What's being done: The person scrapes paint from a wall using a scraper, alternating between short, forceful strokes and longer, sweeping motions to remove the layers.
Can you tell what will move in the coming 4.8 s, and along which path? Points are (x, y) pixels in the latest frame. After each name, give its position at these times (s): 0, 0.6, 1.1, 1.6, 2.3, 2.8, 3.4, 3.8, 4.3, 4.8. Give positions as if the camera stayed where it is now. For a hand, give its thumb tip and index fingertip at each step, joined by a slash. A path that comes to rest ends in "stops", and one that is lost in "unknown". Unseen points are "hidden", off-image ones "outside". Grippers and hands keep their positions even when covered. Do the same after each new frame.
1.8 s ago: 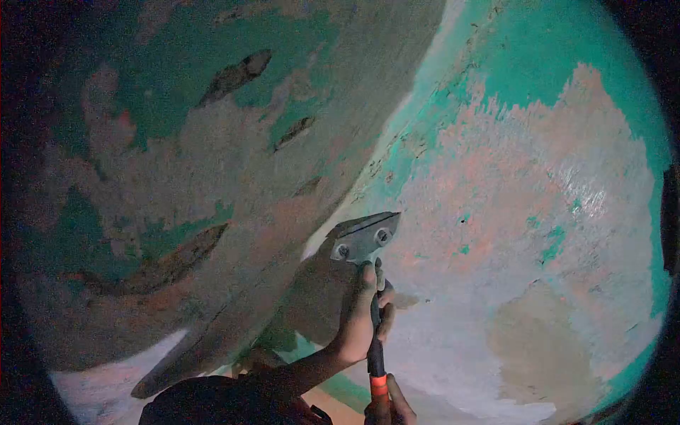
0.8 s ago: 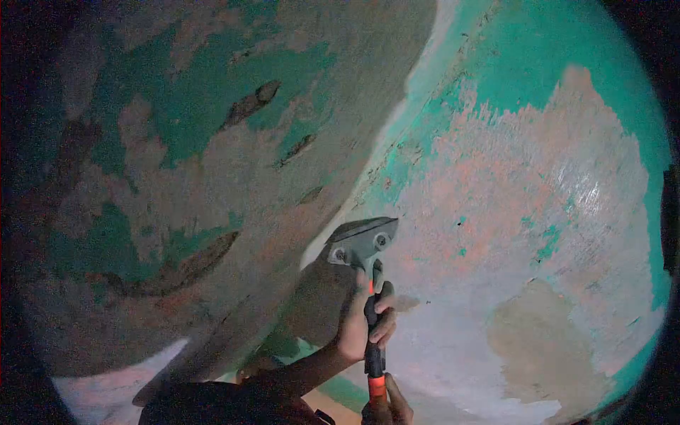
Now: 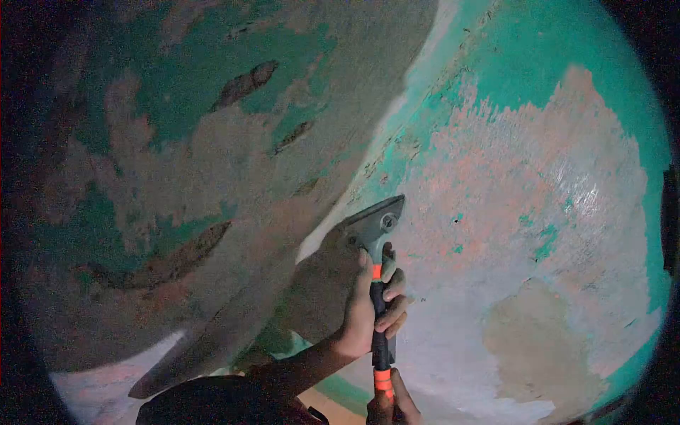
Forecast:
paint scraper with orange and black handle: (379, 310) (380, 314) (379, 313) (373, 307) (379, 303) (384, 304) (389, 302) (391, 300) (392, 299) (397, 301)
left hand: (358, 257)/(385, 289) (359, 257)/(388, 281) (355, 251)/(383, 279) (351, 251)/(384, 274) (359, 242)/(388, 273) (364, 242)/(395, 270) (364, 239)/(393, 265) (365, 235)/(393, 265) (369, 232)/(397, 259) (373, 234)/(402, 260)
right hand: (386, 398)/(396, 373) (388, 396)/(394, 373) (331, 420)/(307, 399) (386, 402)/(378, 387) (388, 400)/(390, 370) (390, 406)/(397, 370) (401, 411)/(407, 375) (402, 412)/(411, 374) (408, 416)/(411, 376) (412, 412)/(416, 372)

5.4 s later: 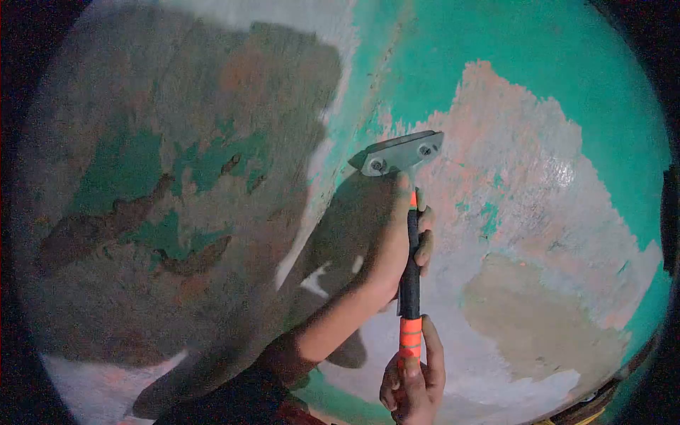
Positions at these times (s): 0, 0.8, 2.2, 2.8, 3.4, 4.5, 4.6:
paint scraper with orange and black handle: (412, 261) (421, 249) (410, 291) (437, 260) (418, 238) (433, 242) (443, 234)
left hand: (401, 179)/(419, 212) (419, 154)/(432, 185) (416, 208)/(417, 237) (430, 165)/(441, 196) (431, 134)/(435, 164) (441, 138)/(446, 166) (455, 126)/(459, 154)
right hand: (416, 361)/(426, 319) (423, 358)/(415, 310) (403, 368)/(411, 335) (454, 351)/(442, 310) (412, 335)/(413, 289) (444, 344)/(433, 291) (453, 341)/(439, 284)

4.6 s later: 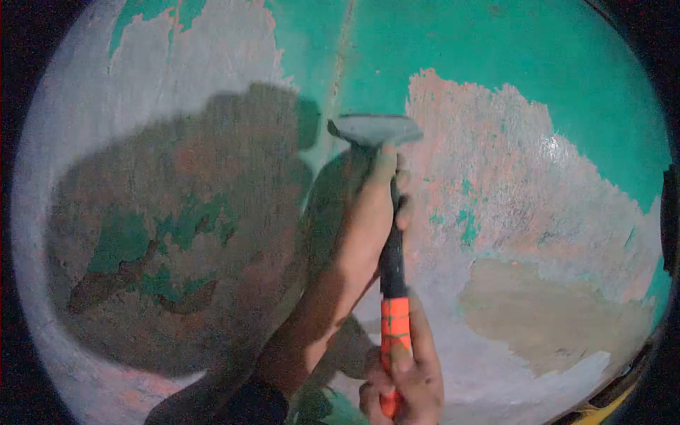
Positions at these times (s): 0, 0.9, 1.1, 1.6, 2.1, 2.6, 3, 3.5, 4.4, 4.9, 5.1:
paint scraper with orange and black handle: (393, 255) (378, 269) (375, 265) (381, 259) (383, 256) (386, 249) (393, 223) (397, 216) (399, 225) (399, 233) (398, 234)
right hand: (413, 356)/(405, 302) (387, 363)/(390, 313) (389, 362)/(390, 308) (399, 357)/(392, 308) (392, 354)/(395, 301) (405, 347)/(397, 290) (418, 334)/(404, 278) (425, 330)/(412, 265) (438, 324)/(417, 259) (434, 333)/(414, 268) (432, 330)/(412, 268)

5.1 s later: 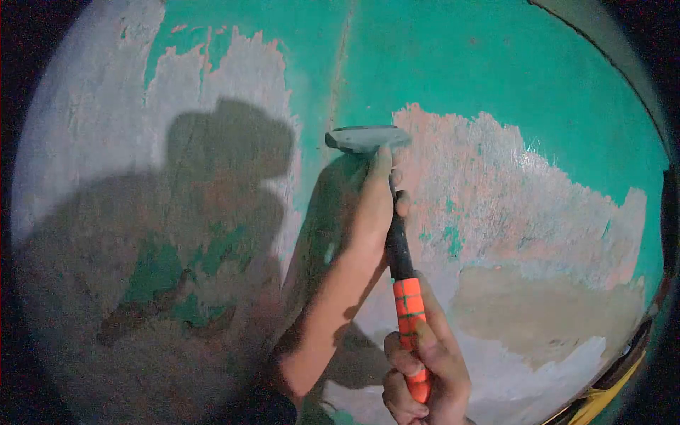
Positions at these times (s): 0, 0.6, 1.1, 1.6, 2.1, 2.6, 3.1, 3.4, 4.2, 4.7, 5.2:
paint scraper with orange and black handle: (399, 252) (394, 265) (394, 278) (390, 276) (389, 271) (386, 263) (389, 249) (394, 243) (401, 246) (400, 242) (381, 291)
left hand: (383, 146)/(395, 167) (381, 167)/(392, 189) (383, 179)/(395, 205) (382, 181)/(389, 199) (376, 165)/(389, 189) (372, 155)/(385, 175) (378, 149)/(390, 170) (378, 145)/(390, 170) (381, 145)/(392, 167) (384, 140)/(390, 157) (377, 202)/(384, 222)
right hand: (439, 321)/(414, 278) (414, 353)/(404, 312) (411, 353)/(410, 310) (416, 347)/(405, 308) (410, 345)/(405, 303) (418, 333)/(398, 291) (424, 326)/(402, 278) (436, 325)/(410, 276) (443, 328)/(416, 280) (434, 325)/(417, 283) (401, 360)/(396, 324)

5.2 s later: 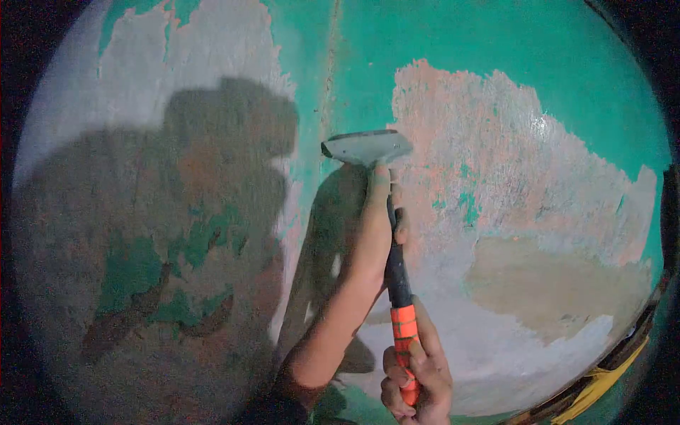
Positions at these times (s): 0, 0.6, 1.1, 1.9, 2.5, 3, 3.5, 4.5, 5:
paint scraper with orange and black handle: (396, 270) (408, 263) (412, 259) (420, 237) (424, 240) (434, 235) (433, 234) (433, 231) (434, 219)
left hand: (387, 167)/(396, 190) (381, 153)/(399, 179) (379, 146)/(401, 164) (390, 138)/(401, 157) (384, 112)/(403, 134) (397, 119)/(411, 128) (390, 112)/(406, 126) (387, 111)/(406, 141) (387, 103)/(403, 135)
right hand: (422, 350)/(413, 305) (444, 346)/(430, 299) (440, 344)/(433, 297) (470, 322)/(446, 280) (477, 320)/(451, 275) (493, 324)/(460, 282) (497, 319)/(458, 277) (500, 324)/(455, 271) (503, 321)/(457, 267)

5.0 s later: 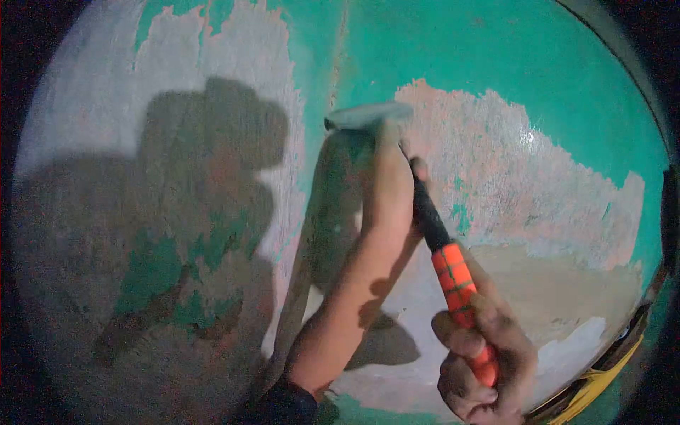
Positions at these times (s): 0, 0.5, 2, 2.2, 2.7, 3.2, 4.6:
paint scraper with orange and black handle: (433, 225) (439, 217) (448, 219) (444, 211) (447, 211) (449, 216) (449, 208)
left hand: (391, 121)/(405, 150) (387, 117)/(402, 141) (396, 105)/(414, 136) (393, 102)/(410, 127) (396, 104)/(412, 131) (392, 95)/(410, 124) (401, 95)/(415, 123)
right hand: (499, 308)/(455, 266) (506, 299)/(465, 251) (514, 292)/(470, 242) (509, 294)/(470, 244) (513, 285)/(469, 239) (511, 291)/(472, 240) (528, 290)/(475, 235)

